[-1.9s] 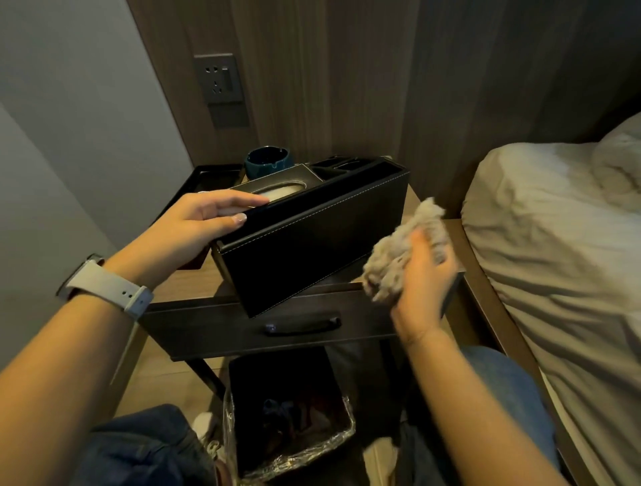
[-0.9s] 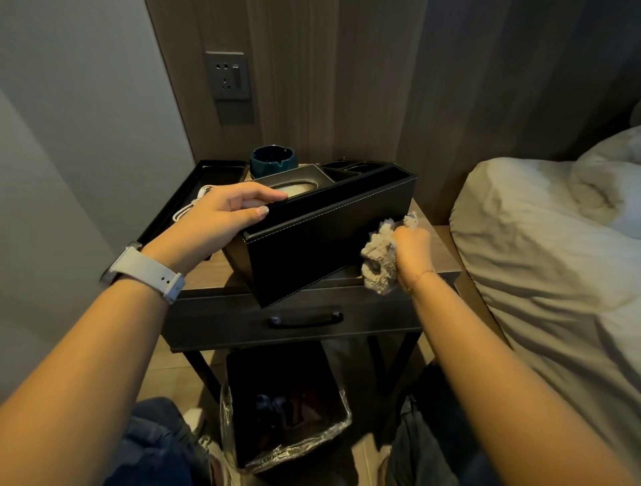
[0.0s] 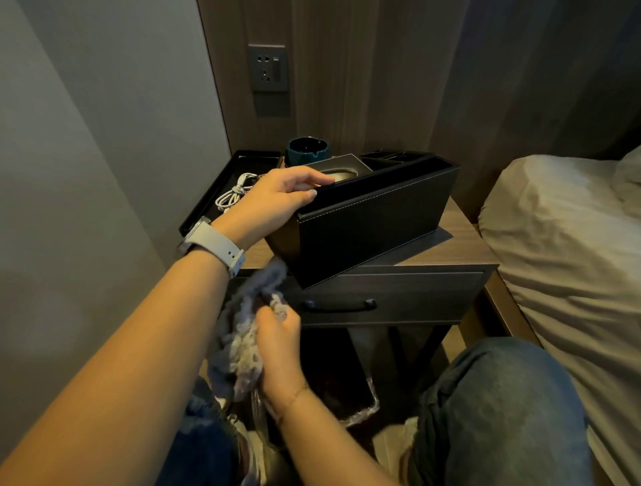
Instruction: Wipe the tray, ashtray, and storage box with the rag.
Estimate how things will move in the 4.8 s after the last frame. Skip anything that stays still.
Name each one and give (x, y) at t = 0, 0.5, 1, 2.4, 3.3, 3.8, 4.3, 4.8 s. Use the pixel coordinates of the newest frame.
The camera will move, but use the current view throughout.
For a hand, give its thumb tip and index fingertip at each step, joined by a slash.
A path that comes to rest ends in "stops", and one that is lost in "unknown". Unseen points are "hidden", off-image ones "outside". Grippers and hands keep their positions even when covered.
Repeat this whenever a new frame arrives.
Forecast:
black leather storage box: (363, 208) (361, 206) (360, 205) (349, 203) (375, 198) (391, 193) (386, 200) (396, 195)
fluffy grey rag: (245, 333) (320, 271) (315, 279) (375, 211) (421, 202) (444, 161) (367, 192) (400, 242)
left hand: (316, 191)/(339, 178) (314, 191)/(337, 177) (314, 191)/(338, 177) (283, 175)/(291, 180) (323, 138)/(310, 127) (318, 187)/(300, 178) (313, 169)/(321, 162) (312, 168)/(318, 166)
right hand: (258, 309)/(250, 303) (317, 285)/(325, 242) (319, 294)/(311, 258) (354, 185)/(360, 176) (423, 211)/(416, 174) (455, 164)/(441, 143) (371, 189)/(355, 186) (407, 260)/(387, 231)

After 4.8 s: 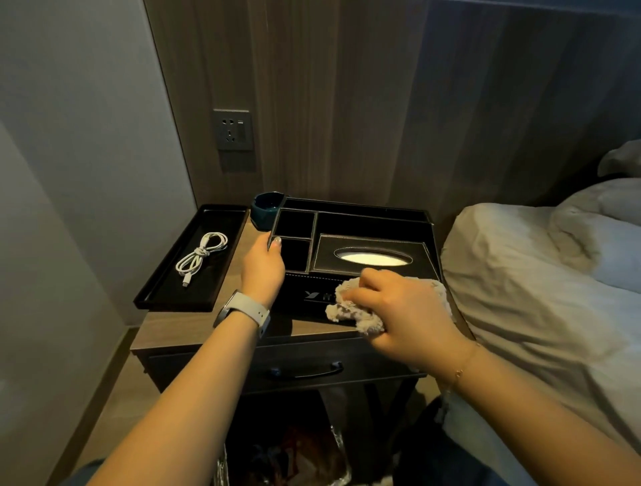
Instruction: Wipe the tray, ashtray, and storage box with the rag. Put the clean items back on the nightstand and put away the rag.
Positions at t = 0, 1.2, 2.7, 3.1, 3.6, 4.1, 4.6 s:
black leather storage box: (356, 261) (364, 230) (358, 206) stops
coiled white cable: (201, 256) (201, 256) (201, 256) (205, 269) (294, 151) (303, 173) (310, 183)
black rectangular tray: (195, 259) (195, 259) (204, 260) (212, 262) (211, 257) stops
left hand: (274, 237)/(280, 232) (304, 236)/(303, 220) (156, 289)/(159, 275) (171, 286)/(170, 269) (232, 223)/(234, 208) (268, 221)/(272, 211) (270, 246)/(278, 233)
right hand: (366, 334)/(347, 304) (413, 238)/(423, 221) (236, 246)/(224, 240) (219, 257)/(195, 253) (295, 152)/(306, 140) (303, 180)/(310, 162) (312, 232)/(306, 215)

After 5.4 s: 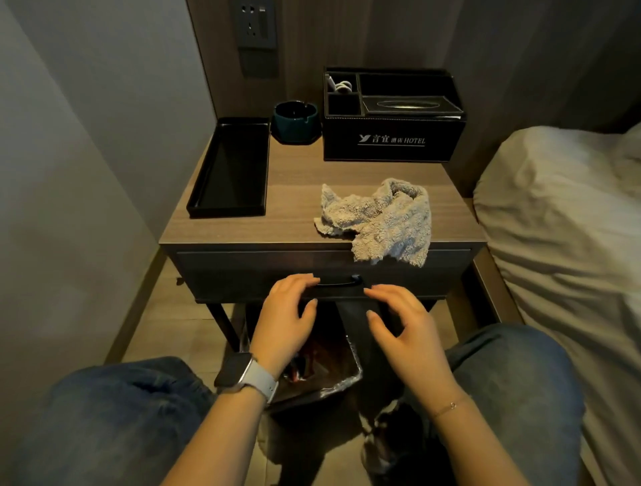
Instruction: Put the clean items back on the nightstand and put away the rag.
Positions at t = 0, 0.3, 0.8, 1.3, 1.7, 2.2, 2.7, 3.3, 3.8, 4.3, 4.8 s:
fluffy grey rag: (383, 220) (383, 220) (383, 220) (383, 220) (355, 215) (342, 316) (363, 312) hidden hidden hidden hidden
nightstand drawer with black handle: (325, 273) (326, 275) (332, 329) (332, 364) (331, 364) (331, 364) (333, 355) (327, 283) (327, 271) stops
black trash bin with plastic liner: (316, 359) (316, 359) (316, 359) (316, 359) (316, 359) (316, 359) (316, 359) (316, 359) (316, 359) (298, 355) (297, 330)
left hand: (316, 299)/(320, 277) (328, 291)/(330, 280) (300, 317)/(305, 296) (278, 330)/(282, 335) (279, 326)/(282, 334) (283, 329)/(284, 336) (278, 364)/(194, 342) (283, 286)/(221, 270) (273, 301)/(235, 268) (263, 406)/(259, 390) (259, 345)/(254, 338)
right hand: (369, 314)/(362, 289) (369, 320)/(363, 297) (349, 320)/(349, 298) (357, 289)/(355, 262) (367, 219)/(361, 195) (341, 308)/(344, 279) (384, 342)/(441, 302) (368, 280)/(427, 271) (371, 290)/(404, 262) (329, 401)/(323, 388) (319, 353)/(319, 345)

